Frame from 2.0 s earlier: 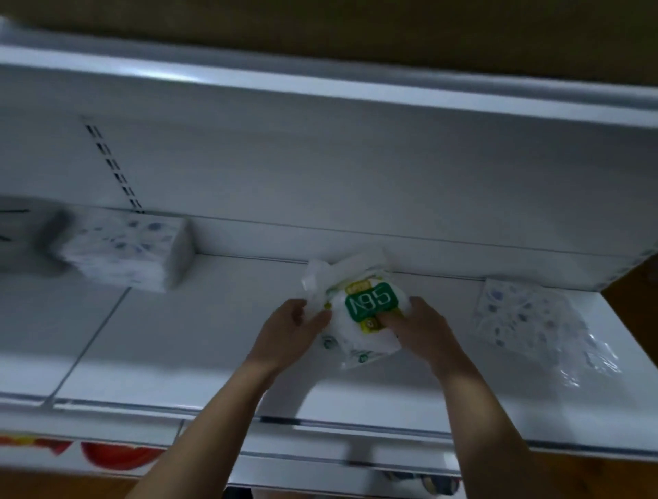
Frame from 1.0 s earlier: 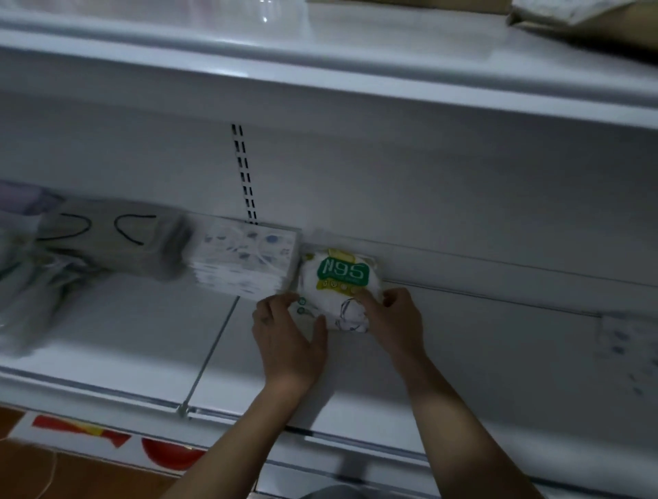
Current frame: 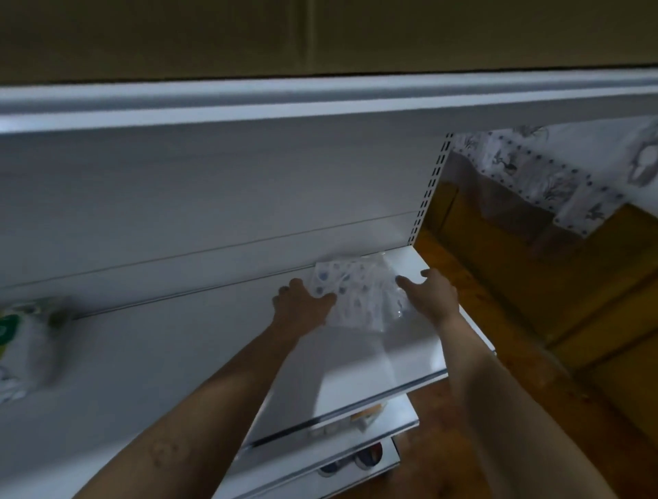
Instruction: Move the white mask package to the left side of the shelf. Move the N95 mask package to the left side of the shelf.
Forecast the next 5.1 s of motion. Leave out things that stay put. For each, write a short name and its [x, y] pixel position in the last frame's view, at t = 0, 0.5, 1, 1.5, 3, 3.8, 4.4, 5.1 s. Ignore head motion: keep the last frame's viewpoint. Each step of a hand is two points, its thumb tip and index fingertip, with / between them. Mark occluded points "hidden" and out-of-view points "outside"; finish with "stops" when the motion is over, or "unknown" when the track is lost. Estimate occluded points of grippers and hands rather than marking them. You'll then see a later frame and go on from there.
N95 mask package: [23, 350] [23, 350] [23, 350] [23, 350] [23, 350] [23, 350] [55, 343] [152, 308]
blue-patterned white mask package: [356, 293] [360, 298] [329, 282] [307, 292] outside outside stops
left hand: [336, 294]/[298, 284] [367, 314]/[338, 300] [323, 312]/[311, 284] [316, 312]/[301, 287] outside outside outside outside
right hand: [396, 275]/[422, 272] [355, 284]/[366, 294] [330, 309]/[339, 277] [300, 307]/[320, 274] outside outside/[9, 298] [9, 353]/[26, 363] outside

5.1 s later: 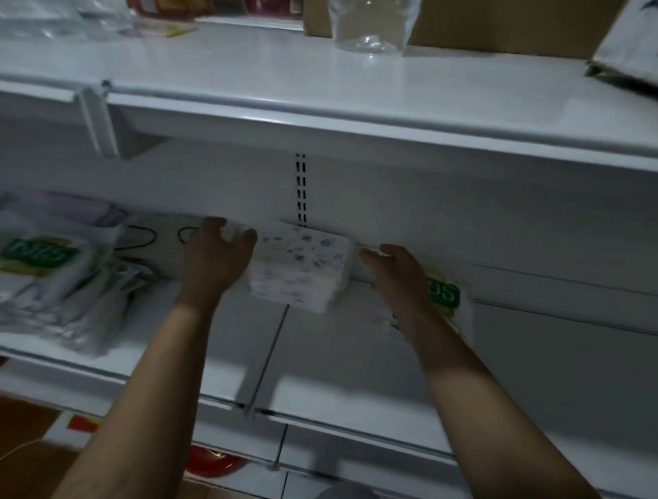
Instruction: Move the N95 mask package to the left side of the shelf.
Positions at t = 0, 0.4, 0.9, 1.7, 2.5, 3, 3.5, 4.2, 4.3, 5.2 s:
bunch of N95 mask packages: hidden outside outside outside outside outside outside [0, 252] outside [153, 229]
bunch of N95 mask packages: [39, 265] [39, 265] [39, 265] [39, 265] [39, 265] [38, 264] [49, 264] [32, 264] [22, 264] [235, 250]
left hand: [252, 228]/[223, 222] [282, 240]/[253, 240] [272, 236]/[264, 254] [208, 293]/[200, 289] outside outside outside outside outside [108, 227]/[122, 221]
right hand: [360, 248]/[376, 246] [319, 255]/[342, 276] [295, 250]/[303, 268] [280, 284]/[286, 268] [64, 277]/[82, 287] [31, 256]/[97, 259] [46, 264]/[88, 260] [26, 263]/[65, 255] [24, 264]/[58, 248] [243, 259]/[278, 240]

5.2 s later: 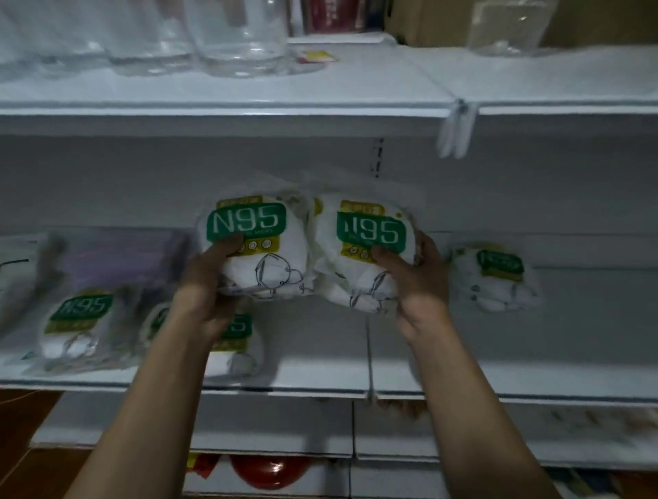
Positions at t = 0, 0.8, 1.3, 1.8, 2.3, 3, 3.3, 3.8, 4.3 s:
bunch of N95 mask packages: [253, 242] [462, 279] [476, 269] [532, 233] [482, 262] [467, 272] stops
bunch of N95 mask packages: [365, 245] [627, 268] [554, 278] [559, 292] stops
left hand: [246, 242]/[261, 233] [466, 282]/[452, 272] [486, 268]/[470, 255] [533, 213]/[529, 223] [468, 247]/[444, 225] [505, 268]/[488, 245] [438, 301]/[421, 283] [103, 369]/[84, 363] [73, 321]/[43, 336]
right hand: [371, 252]/[392, 232] [633, 266]/[623, 261] [549, 269]/[561, 267] [562, 224]/[566, 219] [599, 237]/[602, 223] [554, 256]/[550, 238] [462, 286]/[452, 265] [221, 352]/[247, 336] [167, 344]/[225, 343]

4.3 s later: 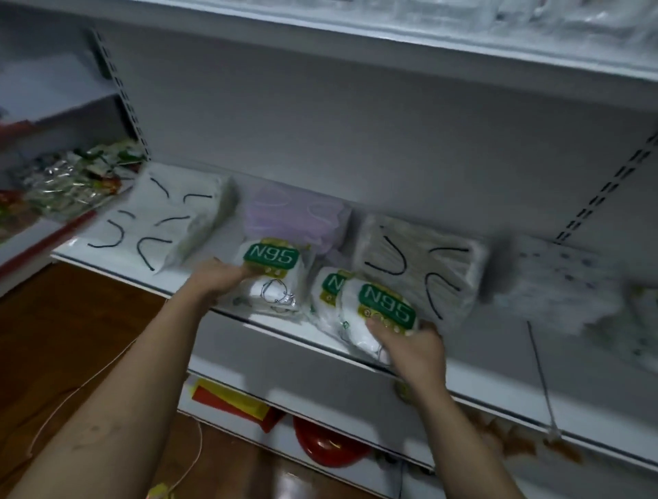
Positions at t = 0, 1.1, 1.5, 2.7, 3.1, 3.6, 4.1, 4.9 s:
bunch of N95 mask packages: [271, 272] [245, 279] [296, 278] outside outside outside outside outside
bunch of N95 mask packages: [370, 311] [347, 310] [406, 311] outside outside outside outside outside
left hand: [265, 266]/[226, 271] [239, 282]/[248, 279] [293, 284]/[297, 277] outside outside outside outside outside
right hand: [364, 316]/[396, 328] [353, 317]/[341, 310] [430, 349]/[406, 328] outside outside outside outside outside

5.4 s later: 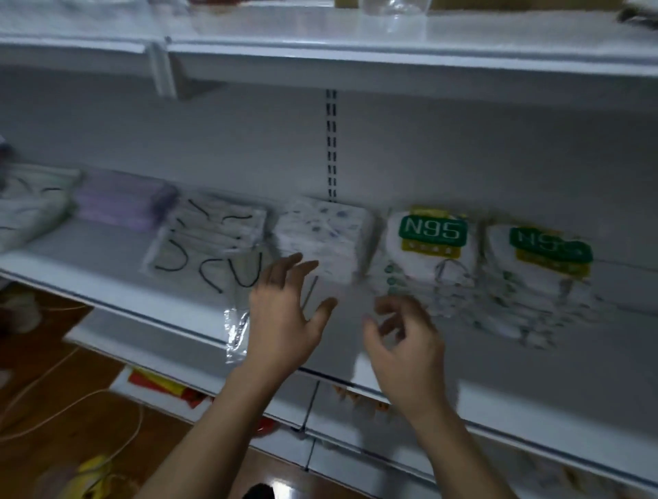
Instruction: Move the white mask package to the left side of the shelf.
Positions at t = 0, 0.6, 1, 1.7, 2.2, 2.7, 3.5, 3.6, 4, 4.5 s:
white mask package with black ear loops: [243, 303] [232, 303] [146, 248] [143, 252] [167, 243] [174, 247] [152, 252] [154, 252] [149, 245] [164, 252]
stack of white mask packages with black ear loops: [206, 242] [206, 242] [206, 242] [207, 234] [199, 234] [205, 247] [188, 260] [190, 260] [188, 255] [195, 268]
left hand: [332, 299]/[313, 267] [193, 286]/[197, 283] [159, 280]/[171, 287] [133, 260]/[154, 267] [160, 246]/[163, 254] [170, 257]/[167, 258] [152, 244]/[156, 248] [160, 243]/[154, 248] [162, 257]/[158, 261] [178, 256]/[153, 245]
right hand: [367, 315]/[375, 305] [260, 300]/[271, 298] [188, 252]/[190, 255] [190, 262]/[203, 212] [194, 242]/[222, 196] [188, 247]/[231, 234] [150, 245]/[222, 237] [156, 246]/[228, 232] [162, 245]/[187, 253] [173, 256]/[192, 252]

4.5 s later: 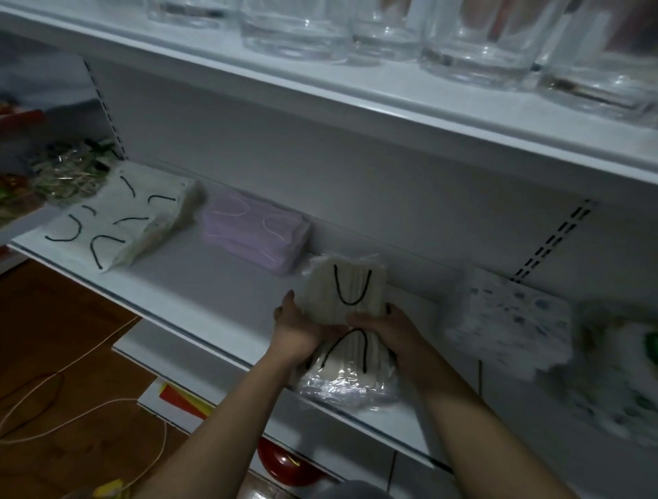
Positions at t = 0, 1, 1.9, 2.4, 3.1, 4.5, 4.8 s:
white mask package with black ear loops: [350, 324] [366, 326] [374, 313] [368, 309] [350, 280] [343, 319] [348, 333]
stack of white mask packages with black ear loops: [347, 331] [367, 329] [376, 297] [375, 284] [349, 270] [348, 310] [353, 309]
left hand: [355, 327]/[295, 293] [369, 322]/[364, 314] [354, 352]/[355, 271] [356, 332]/[346, 250] [366, 283]/[356, 252] [314, 287]/[300, 272] [304, 331]/[297, 262]
right hand: [342, 322]/[348, 313] [362, 326]/[376, 302] [357, 341]/[367, 316] [353, 321]/[378, 290] [358, 292]/[383, 252] [363, 350]/[381, 321] [377, 354]/[399, 309]

